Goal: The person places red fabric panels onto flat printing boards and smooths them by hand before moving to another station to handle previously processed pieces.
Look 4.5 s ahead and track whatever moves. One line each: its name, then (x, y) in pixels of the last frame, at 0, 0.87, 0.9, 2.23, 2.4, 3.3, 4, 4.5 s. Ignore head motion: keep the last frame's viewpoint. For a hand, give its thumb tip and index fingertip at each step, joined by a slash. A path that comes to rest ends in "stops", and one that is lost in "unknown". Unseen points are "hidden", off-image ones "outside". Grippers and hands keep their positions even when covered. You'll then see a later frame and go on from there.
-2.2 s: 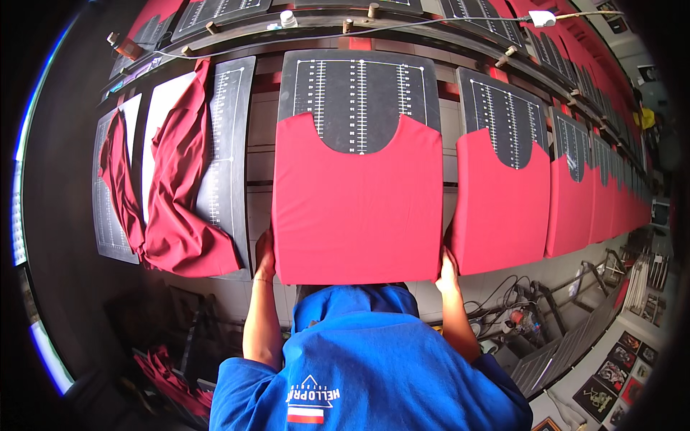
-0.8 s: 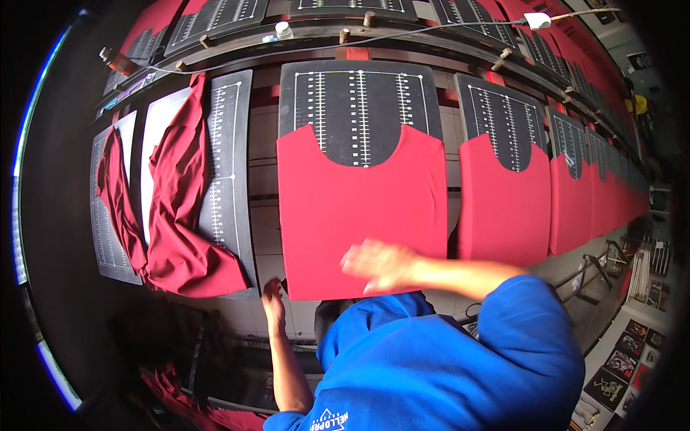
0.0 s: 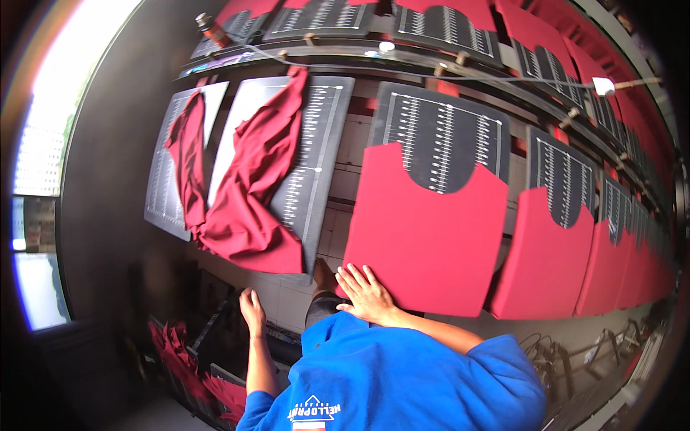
red fabric shirt panel: (250, 189) (297, 181) (303, 186) (209, 200) (190, 209) (191, 190) (296, 179) (304, 225)
left hand: (253, 295)/(250, 292) (148, 221)/(145, 221) (156, 221)/(152, 219) (241, 262)/(235, 228) (226, 242)/(229, 238) (138, 255)/(130, 246) (216, 221)/(231, 225) (218, 266)/(219, 272)
right hand: (339, 306)/(340, 275) (391, 257)/(397, 255) (399, 264)/(405, 262) (160, 228)/(165, 212) (102, 254)/(104, 206) (351, 344)/(360, 327) (359, 255)/(353, 252) (353, 315)/(353, 315)

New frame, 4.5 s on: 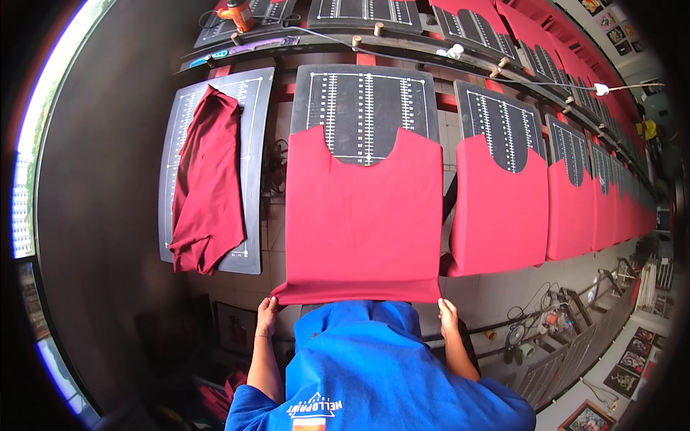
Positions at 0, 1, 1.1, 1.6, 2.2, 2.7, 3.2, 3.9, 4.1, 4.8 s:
red fabric shirt panel: (363, 224) (365, 223) (364, 223) (363, 210) (366, 209) (364, 218) (362, 213) (364, 208) stops
left hand: (273, 293)/(277, 301) (319, 141)/(318, 135) (317, 140)/(315, 138) (319, 124)/(313, 122) (293, 151)/(287, 142) (276, 229)/(293, 228) (277, 230)/(292, 228) (279, 232)/(294, 232) (275, 236)/(290, 233) (341, 163)/(319, 140)
right hand: (440, 298)/(437, 299) (414, 151)/(416, 144) (416, 147)/(417, 145) (416, 128)/(416, 127) (445, 133)/(457, 128) (443, 254)/(434, 251) (399, 235)/(409, 212) (302, 160)/(304, 124) (284, 230)/(279, 191) (397, 262)/(394, 230)

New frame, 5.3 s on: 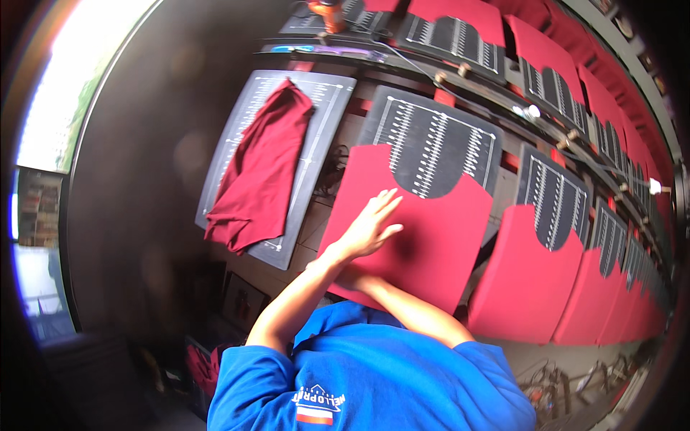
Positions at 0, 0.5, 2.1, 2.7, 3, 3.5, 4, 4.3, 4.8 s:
red fabric shirt panel: (261, 172) (262, 181) (192, 198) (190, 75) (199, 161) (270, 187) (295, 199) (297, 229) (279, 232)
left hand: (389, 226)/(387, 198) (214, 231)/(209, 216) (135, 188)/(156, 172) (93, 141)/(93, 133) (131, 204)/(127, 198) (194, 248)/(193, 232) (211, 223)/(222, 227) (210, 247)/(216, 252) (202, 221)/(201, 216)
right hand: (320, 279)/(317, 272) (243, 241)/(246, 227) (128, 193)/(126, 166) outside (267, 243)/(277, 249) (308, 295)/(331, 279) (331, 289)/(333, 286) (324, 318)/(327, 320) (288, 304)/(297, 305)

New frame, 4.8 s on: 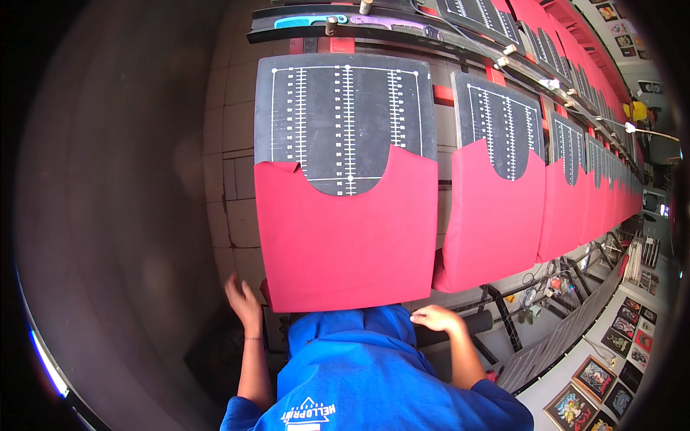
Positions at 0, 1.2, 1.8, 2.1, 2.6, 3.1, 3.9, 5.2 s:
red fabric shirt panel: (348, 246) (346, 239) (345, 236) (346, 231) (345, 231) (350, 236) stops
left hand: (245, 282)/(238, 275) (283, 136)/(271, 139) (253, 238)/(272, 236) (256, 257)/(270, 256) (253, 259)/(268, 256) (257, 277)/(267, 272) (251, 190)/(241, 175) (414, 157)/(399, 124)
right hand: (412, 315)/(413, 310) (411, 136)/(413, 136) (455, 207)/(457, 198) (432, 259)/(418, 255) (442, 260)/(428, 255) (442, 263)/(442, 270) (422, 179)/(430, 159) (449, 157)/(460, 151)

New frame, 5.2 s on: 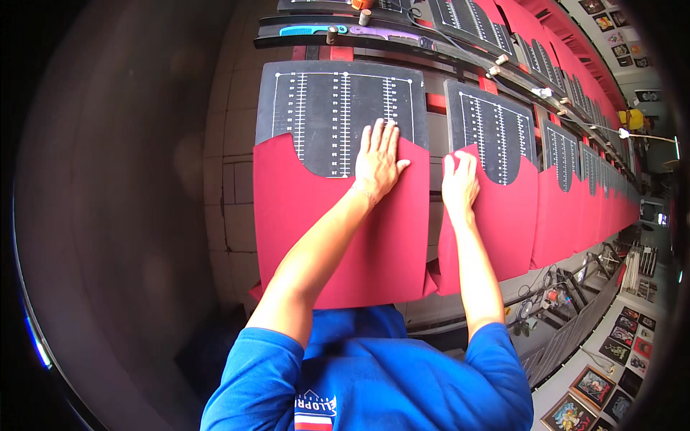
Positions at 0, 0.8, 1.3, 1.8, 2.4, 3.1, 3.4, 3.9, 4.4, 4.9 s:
left hand: (407, 160)/(394, 128) (249, 239)/(263, 241) (253, 246)/(263, 248) (325, 284)/(306, 259) (384, 295)/(405, 271) (394, 381)/(400, 382) (414, 405)/(417, 410) outside outside outside
right hand: (441, 161)/(452, 156) (317, 268)/(310, 235) (278, 199)/(270, 163) (370, 202)/(365, 167) (369, 312)/(394, 301) (357, 420)/(356, 422) outside outside outside outside

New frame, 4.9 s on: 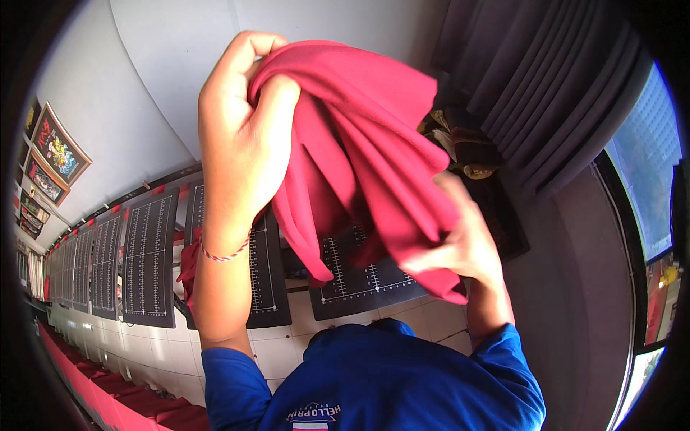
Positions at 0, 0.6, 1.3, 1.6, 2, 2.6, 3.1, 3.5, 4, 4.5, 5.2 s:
red fabric shirt panel: (356, 151) (358, 119) (356, 232) (360, 239) (368, 248) (376, 282) (368, 250) (367, 249) (365, 249) (369, 270) (369, 271)
left hand: (281, 82)/(289, 63) (209, 55)/(198, 53) (265, 320)/(268, 310) (305, 302)/(296, 290) (304, 326)/(311, 324) (306, 362)/(307, 364) (318, 215)/(313, 204) (314, 197)/(309, 196) (315, 195)/(309, 195) (291, 278)/(311, 278) (287, 298)/(297, 298)
right hand: (425, 220)/(427, 196) (535, 70)/(535, 64) (480, 295)/(477, 292) (456, 269)/(452, 264) (460, 283)/(456, 283) (462, 321)/(460, 323) (398, 196)/(397, 179) (393, 184)/(395, 183) (391, 183)/(393, 181) (444, 238)/(439, 246) (451, 282)/(444, 285)

